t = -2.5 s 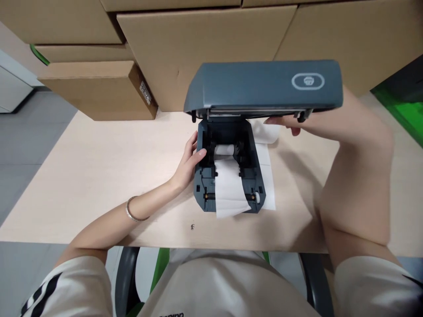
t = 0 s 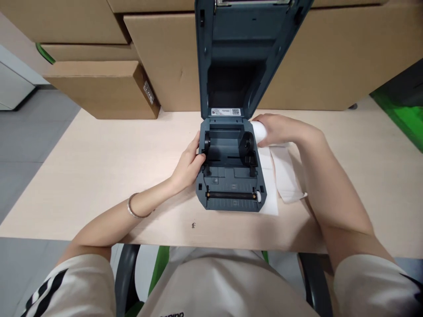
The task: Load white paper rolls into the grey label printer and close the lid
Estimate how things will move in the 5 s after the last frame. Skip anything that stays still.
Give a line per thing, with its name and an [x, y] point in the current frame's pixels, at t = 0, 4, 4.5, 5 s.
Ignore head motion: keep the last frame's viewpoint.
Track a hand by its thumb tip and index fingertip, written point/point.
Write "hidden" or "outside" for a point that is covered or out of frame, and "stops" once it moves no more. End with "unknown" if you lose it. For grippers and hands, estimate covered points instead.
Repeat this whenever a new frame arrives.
grey label printer with hinged lid: [229, 145] [234, 159] [234, 158] [230, 145]
large white label roll: [262, 132] hidden hidden [227, 146]
left hand: [203, 156]/[210, 126] [194, 144]/[208, 134] unknown
right hand: [254, 143]/[245, 130] [273, 144]/[278, 147] [263, 174]/[270, 170] [267, 122]/[274, 126]

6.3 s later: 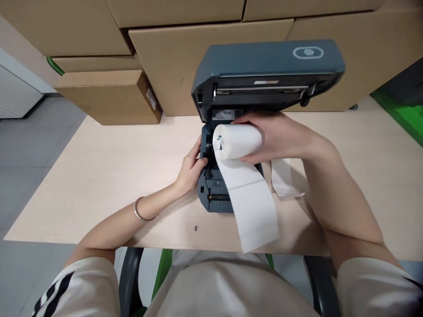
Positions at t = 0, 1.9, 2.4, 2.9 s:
grey label printer with hinged lid: [228, 167] [231, 149] stops
small white paper roll: [284, 176] [284, 176] [285, 145] [248, 148]
large white label roll: [238, 142] [265, 135] stops
right hand: [241, 157]/[228, 128] [259, 145]/[255, 126] [280, 149]/[282, 145] [253, 151]/[247, 144]

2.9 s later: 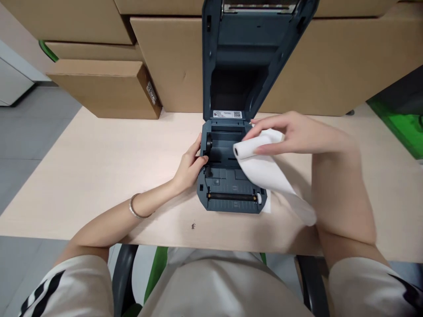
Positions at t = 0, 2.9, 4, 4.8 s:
grey label printer with hinged lid: [230, 145] [231, 141] [233, 162] [230, 161]
small white paper roll: [251, 147] [227, 154] stops
left hand: [206, 157]/[208, 130] [194, 143]/[208, 130] [194, 141]/[206, 139] [196, 141]/[205, 143]
right hand: [254, 150]/[248, 143] [290, 78]/[265, 58] [260, 162]/[238, 160] [258, 178]/[250, 185]

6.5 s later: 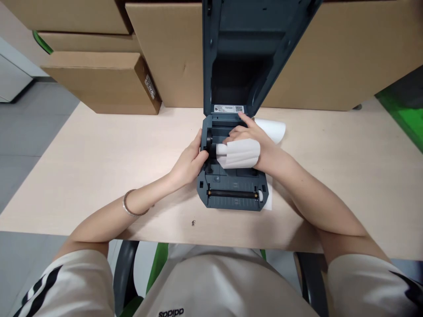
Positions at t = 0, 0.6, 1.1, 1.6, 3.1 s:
grey label printer with hinged lid: [231, 132] [231, 144] [231, 143] [230, 145] [231, 133]
small white paper roll: [230, 151] [286, 143] [285, 147] stops
large white label roll: [271, 131] [271, 131] [265, 130] hidden [230, 147]
right hand: [227, 146]/[224, 154] [285, 146]/[286, 140] [265, 145]/[260, 130] unknown

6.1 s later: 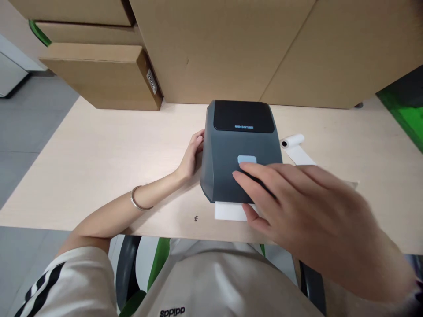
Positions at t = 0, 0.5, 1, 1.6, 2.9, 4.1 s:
grey label printer with hinged lid: [242, 152] [236, 129] [235, 126] [223, 151] [234, 141] [235, 135]
small white paper roll: [293, 141] [293, 141] [293, 141] [293, 141] [321, 137] [227, 146]
large white label roll: hidden [233, 142] [231, 141] [265, 115] [273, 130] [273, 130]
left hand: [202, 134]/[210, 132] [218, 149]/[214, 128] [210, 152]/[215, 138] [209, 152]/[217, 137] [208, 151]/[217, 136] [212, 152]/[214, 131]
right hand: [252, 194]/[240, 178] [258, 100]/[278, 30] [229, 151]/[221, 124] [258, 139]/[253, 100] [310, 142]/[316, 136] [250, 181]/[242, 187]

